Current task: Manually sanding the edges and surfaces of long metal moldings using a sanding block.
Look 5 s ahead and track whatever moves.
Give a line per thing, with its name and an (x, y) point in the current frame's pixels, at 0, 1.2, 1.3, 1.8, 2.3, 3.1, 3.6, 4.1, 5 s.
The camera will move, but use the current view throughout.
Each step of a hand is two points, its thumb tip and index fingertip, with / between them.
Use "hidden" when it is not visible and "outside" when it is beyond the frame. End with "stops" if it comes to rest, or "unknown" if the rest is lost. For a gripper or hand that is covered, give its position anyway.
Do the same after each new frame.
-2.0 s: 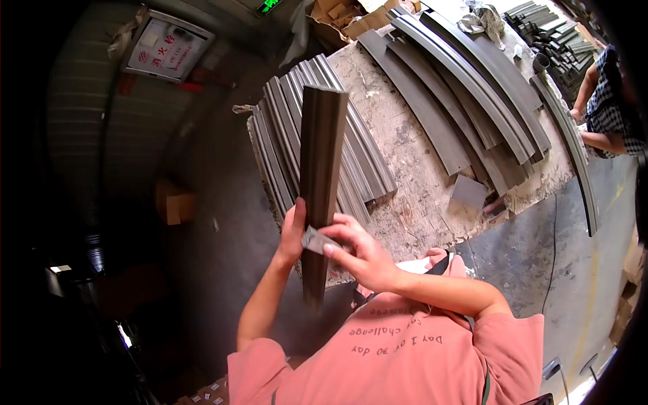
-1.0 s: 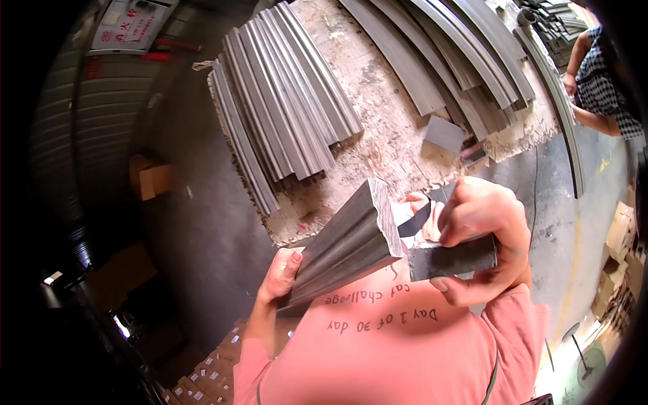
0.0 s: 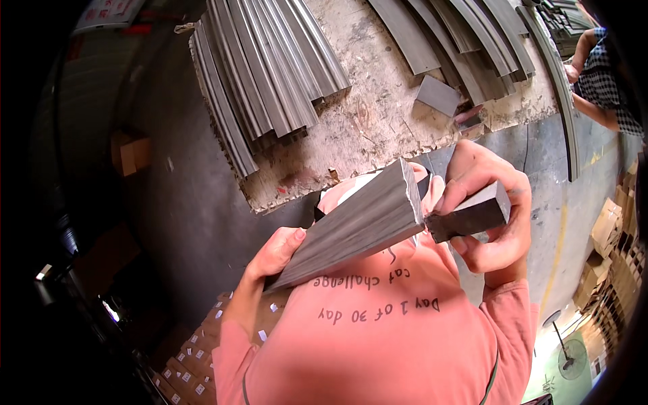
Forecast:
long gray profiled molding: (352, 227) (347, 228) (346, 228) (347, 222) (346, 219) stops
worn gray sanding block: (469, 215) (447, 216) (442, 212) (442, 200) (433, 189) (466, 164) (436, 158) (409, 199) (432, 144)
left hand: (301, 229)/(314, 247) (309, 234)/(324, 258) (310, 233)/(324, 257) (309, 228)/(325, 254) (308, 224)/(324, 250) stops
right hand: (459, 236)/(451, 210) (423, 222)/(433, 198) (421, 216)/(428, 194) (428, 196)/(429, 188) (421, 184)/(416, 171) (440, 187)/(478, 128) (433, 187)/(449, 138) (418, 204)/(415, 156) (436, 171)/(438, 126)

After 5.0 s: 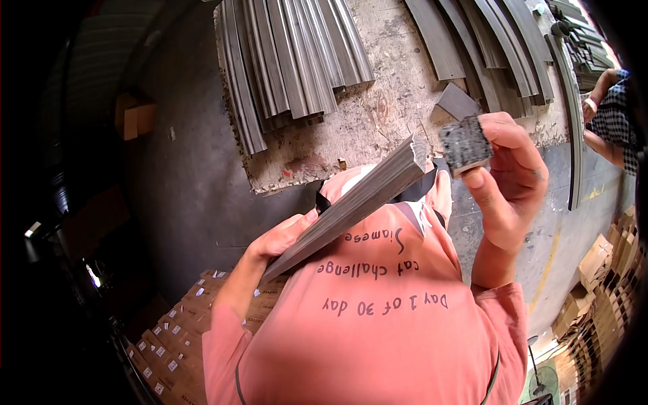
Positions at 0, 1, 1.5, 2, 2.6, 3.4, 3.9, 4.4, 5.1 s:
long gray profiled molding: (349, 208) (318, 163) (296, 162) (296, 155) (306, 181) (318, 195) (318, 193) (316, 189) (293, 173)
worn gray sanding block: (467, 146) (454, 158) (416, 165) (458, 201) (404, 274) (419, 277) (414, 278) (421, 281) (448, 271)
left hand: (311, 210)/(323, 236) (272, 198)/(296, 202) (266, 182)/(288, 183) (267, 148)/(268, 185) (258, 168)/(275, 194) (266, 184)/(284, 209) (267, 183)/(286, 204) (265, 181)/(282, 203) (228, 174)/(222, 171)
right hand: (466, 172)/(475, 130) (455, 176)/(450, 145) (411, 175)/(415, 153) (437, 205)/(479, 182) (389, 272)/(406, 255) (400, 283)/(426, 259) (394, 285)/(420, 265) (401, 286)/(424, 270) (416, 277)/(464, 237)

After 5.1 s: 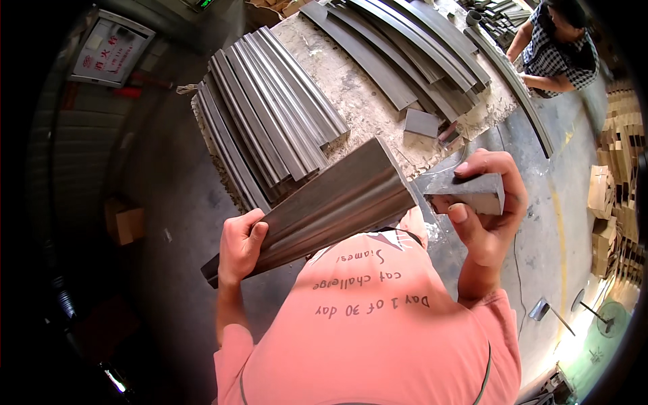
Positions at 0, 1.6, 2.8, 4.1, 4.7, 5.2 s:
long gray profiled molding: (319, 211) (327, 232) (329, 228) (334, 235) (339, 243) (327, 224)
worn gray sanding block: (463, 192) (422, 194) (400, 176) (390, 163) (407, 151) (419, 139)
left hand: (268, 221)/(253, 230) (282, 228)/(270, 243) (282, 228)/(283, 246) (290, 233)/(300, 247) (296, 236)/(294, 249) (285, 221)/(278, 238)
right hand: (447, 208)/(460, 168) (418, 214)/(430, 177) (404, 212)/(413, 177) (394, 175)/(408, 158) (409, 159)/(420, 154) (428, 150)/(432, 143)

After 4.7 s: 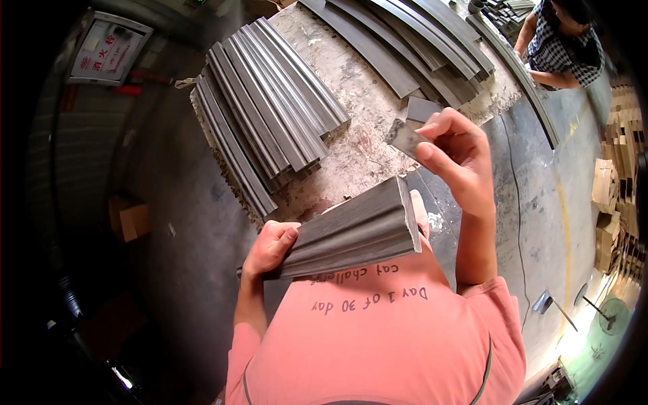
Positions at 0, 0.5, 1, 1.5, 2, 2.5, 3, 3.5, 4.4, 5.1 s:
long gray profiled molding: (340, 235) (327, 215) (326, 216) (327, 244) (326, 220) (331, 224) (329, 224) (327, 227) (323, 217) (317, 220)
worn gray sanding block: (408, 140) (420, 127) (410, 139) (431, 130) (414, 153) (406, 172) (393, 147) (390, 164) (447, 161) (436, 151)
left hand: (295, 228)/(294, 241) (284, 213)/(278, 230) (296, 213)/(313, 239) (319, 223)/(325, 248) (294, 211)/(302, 239) (295, 216)/(306, 241) (294, 217)/(307, 239) (295, 220)/(299, 243) (289, 232)/(274, 238) (287, 244)/(264, 241)
right hand: (409, 148)/(421, 143) (430, 139)/(434, 131) (421, 150)/(421, 129) (441, 138)/(439, 120) (420, 163)/(417, 135) (410, 177)/(408, 151) (397, 161)/(394, 138) (394, 177)/(392, 152) (447, 165)/(444, 148) (451, 118)/(425, 130)

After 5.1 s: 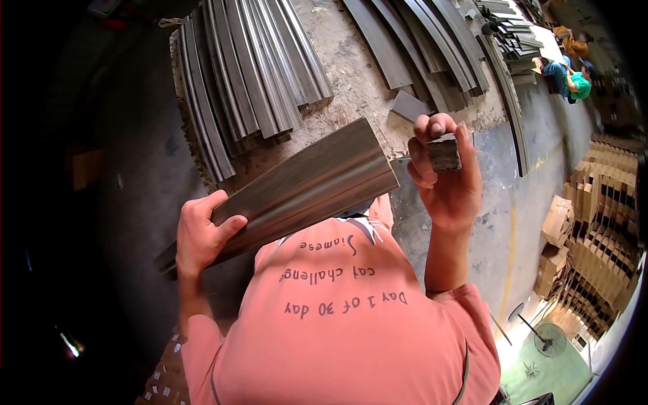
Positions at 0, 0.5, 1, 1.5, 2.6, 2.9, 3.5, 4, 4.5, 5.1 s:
long gray profiled molding: (289, 197) (289, 208) (289, 202) (288, 183) (293, 170) (287, 168) (300, 190) (368, 192) (470, 160) (471, 139)
worn gray sanding block: (443, 155) (422, 146) (419, 171) (431, 175) (432, 141) (441, 143) (460, 129) (415, 119) (528, 112) (568, 113)
left hand: (252, 220)/(223, 212) (239, 223)/(228, 218) (244, 219)/(227, 216) (253, 213)/(222, 207) (258, 208)/(231, 200) (251, 203)/(226, 197) (265, 187)/(256, 190) (360, 166)/(326, 181) (434, 131)/(415, 152) (455, 96)/(456, 95)
right hand: (467, 128)/(438, 131) (439, 129)/(410, 127) (450, 137)/(426, 147) (391, 163)/(435, 160) (406, 115)/(438, 136) (418, 109)/(443, 131) (486, 114)/(467, 111) (430, 112)/(410, 105) (549, 97)/(528, 94) (589, 127)/(573, 105)

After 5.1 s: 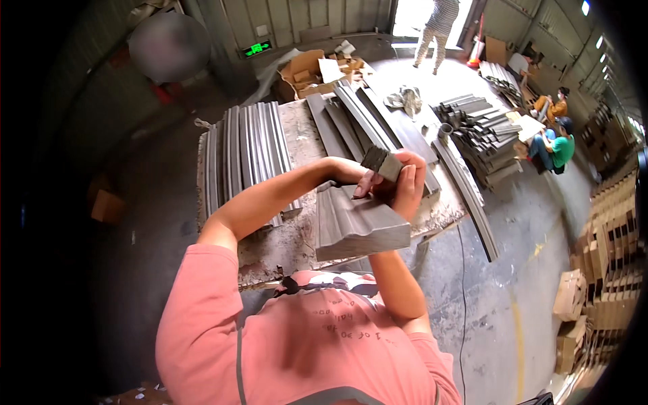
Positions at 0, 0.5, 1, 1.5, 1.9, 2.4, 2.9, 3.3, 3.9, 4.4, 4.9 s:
long gray profiled molding: (354, 218) (321, 234) (263, 261) (237, 267) (243, 271) (258, 280) (258, 288) (261, 293) (262, 296) (252, 291) (245, 287)
worn gray sanding block: (383, 164) (368, 198) (300, 268) (242, 311) (201, 306) (204, 318) (211, 326) (216, 333) (226, 342) (218, 337) (211, 331)
left hand: (367, 195)/(372, 194) (333, 164)/(333, 173) (242, 233)/(285, 255) (228, 243)/(262, 261) (236, 250)/(264, 267) (258, 263)/(272, 279) (260, 271)/(272, 286) (261, 273)/(278, 288) (263, 277)/(280, 290) (256, 270)/(267, 282) (246, 265)/(268, 280)
right hand: (414, 162)/(392, 155) (386, 209)/(375, 194) (307, 286)/(317, 265) (225, 316)/(263, 300) (189, 326)/(210, 292) (202, 325)/(209, 304) (210, 330)/(216, 313) (208, 341)/(220, 319) (218, 351)/(231, 328) (206, 345)/(223, 324) (197, 335)/(221, 325)

